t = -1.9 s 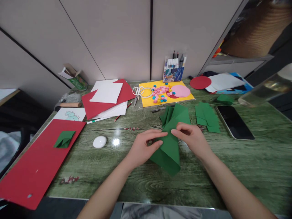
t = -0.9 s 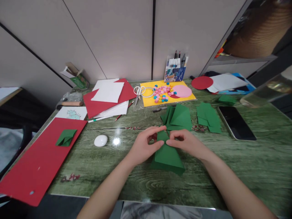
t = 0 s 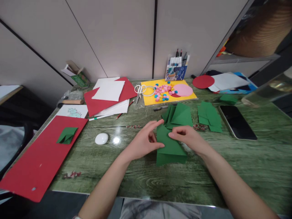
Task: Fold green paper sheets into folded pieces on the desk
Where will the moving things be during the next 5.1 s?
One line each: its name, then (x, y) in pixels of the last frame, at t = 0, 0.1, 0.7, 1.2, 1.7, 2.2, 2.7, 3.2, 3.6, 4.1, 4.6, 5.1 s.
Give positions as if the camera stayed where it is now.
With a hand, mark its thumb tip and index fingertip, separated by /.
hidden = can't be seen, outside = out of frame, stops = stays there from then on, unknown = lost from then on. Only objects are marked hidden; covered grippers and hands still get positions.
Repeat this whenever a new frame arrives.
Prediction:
green paper sheet: (169, 147) (169, 147) (168, 145) (169, 145) (167, 144) (167, 145) (166, 144) (161, 140) (161, 139) (160, 140) (169, 150) (169, 153)
left hand: (164, 146)/(165, 121) (164, 146)/(165, 121) (162, 143)/(166, 126) (163, 144)/(165, 121) (162, 138)/(163, 121) (160, 137)/(161, 120) (157, 135)/(158, 117) (153, 131)/(152, 113) (151, 130)/(151, 112) (151, 130)/(151, 112) (165, 146)/(170, 125) (166, 143)/(168, 126)
right hand: (168, 134)/(178, 141) (168, 134)/(178, 141) (169, 133)/(179, 140) (170, 132)/(179, 139) (169, 133)/(177, 140) (168, 133)/(176, 140) (170, 134)/(175, 140) (172, 133)/(177, 139) (172, 134)/(181, 140) (175, 136)/(181, 140) (169, 133)/(169, 137) (167, 135)/(170, 139)

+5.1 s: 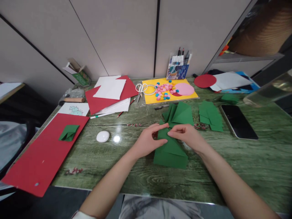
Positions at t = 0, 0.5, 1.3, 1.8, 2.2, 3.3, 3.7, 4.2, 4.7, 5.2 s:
green paper sheet: (170, 151) (163, 143) (157, 136) (165, 149) (168, 145) (164, 167) (162, 165) (163, 166) (166, 163) (161, 164)
left hand: (167, 141)/(169, 124) (160, 133)/(160, 117) (152, 126)/(151, 110) (166, 141)/(168, 122) (166, 138)/(170, 130) (168, 162)/(174, 165) (166, 160)/(174, 158) (167, 163)/(175, 163) (169, 158)/(174, 148) (163, 131)/(159, 136)
right hand: (168, 133)/(170, 138) (169, 134)/(172, 138) (173, 136)/(177, 140) (169, 135)/(173, 140) (171, 131)/(177, 137) (170, 131)/(176, 135) (178, 119)/(180, 128) (170, 128)/(176, 135) (169, 129)/(174, 136) (161, 137)/(163, 141)

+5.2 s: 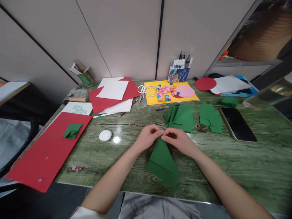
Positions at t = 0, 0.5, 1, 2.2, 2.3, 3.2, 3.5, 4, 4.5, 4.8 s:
green paper sheet: (162, 163) (163, 162) (167, 160) (149, 140) (149, 140) (164, 126) (164, 123) (164, 132) (166, 138) (165, 144)
left hand: (164, 131)/(160, 135) (162, 129)/(160, 134) (164, 132)/(161, 135) (138, 114)/(139, 116) (137, 114)/(138, 115) (163, 134)/(160, 117) (160, 132)/(162, 120) (161, 128)/(160, 134) (162, 129)/(151, 137) (157, 123)/(160, 136)
right hand: (162, 137)/(164, 141) (163, 135)/(164, 138) (163, 134)/(165, 138) (163, 140)/(166, 143) (164, 140)/(167, 144) (175, 131)/(174, 124) (175, 130)/(174, 122) (175, 128)/(175, 128) (174, 132)/(171, 132) (168, 140)/(172, 141)

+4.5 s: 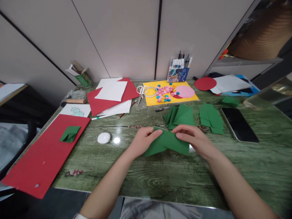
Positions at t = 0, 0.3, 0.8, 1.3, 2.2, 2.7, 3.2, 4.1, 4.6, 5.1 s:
green paper sheet: (166, 141) (166, 146) (171, 131) (172, 139) (174, 140) (174, 140) (172, 137) (165, 129) (164, 127) (163, 127)
left hand: (162, 131)/(151, 140) (157, 125)/(160, 139) (168, 139)/(162, 127) (169, 141)/(169, 131) (169, 144)/(171, 133) (170, 145)/(170, 130) (169, 140)/(167, 126) (166, 135)/(161, 120) (163, 132)/(158, 119) (164, 132)/(159, 119)
right hand: (174, 135)/(172, 134) (169, 142)/(172, 143) (173, 130)/(177, 132) (175, 132)/(179, 135) (176, 133)/(182, 137) (176, 133)/(180, 137) (174, 130)/(181, 136) (171, 139)/(175, 142) (170, 142)/(174, 142) (170, 142)/(174, 140)

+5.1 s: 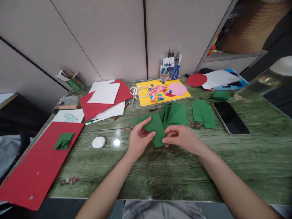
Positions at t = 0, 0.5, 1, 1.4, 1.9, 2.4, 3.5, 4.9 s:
green paper sheet: (156, 127) (158, 129) (162, 134) (165, 138) (166, 139) (167, 140) (166, 139) (166, 149)
left hand: (156, 132)/(151, 119) (159, 135)/(155, 121) (160, 139)/(159, 124) (162, 146)/(165, 131) (162, 145)/(164, 130) (164, 146)/(164, 128) (163, 144)/(160, 128) (159, 142)/(158, 132)
right hand: (162, 141)/(166, 138) (163, 133)/(166, 134) (165, 130)/(168, 132) (168, 131)/(173, 134) (170, 128)/(173, 133) (169, 129)/(175, 134) (167, 130)/(178, 138) (162, 138)/(175, 142)

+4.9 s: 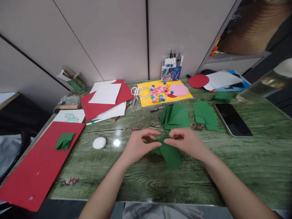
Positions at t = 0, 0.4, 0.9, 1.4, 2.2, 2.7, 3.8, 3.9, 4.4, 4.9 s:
green paper sheet: (168, 151) (169, 149) (168, 149) (168, 150) (166, 147) (167, 150) (169, 147) (169, 146) (168, 145) (164, 140)
left hand: (161, 144)/(160, 134) (161, 143)/(161, 136) (161, 143)/(162, 137) (161, 142)/(162, 136) (158, 138)/(160, 134) (160, 139)/(161, 135) (160, 140)/(160, 133) (160, 140)/(160, 133) (160, 139)/(160, 133) (158, 136)/(156, 130)
right hand: (164, 140)/(177, 144) (167, 137)/(170, 142) (167, 135)/(167, 139) (168, 134)/(170, 140) (166, 136)/(169, 140) (166, 135)/(167, 137) (168, 132)/(169, 135) (168, 132)/(169, 135) (166, 134)/(166, 132) (165, 137)/(172, 142)

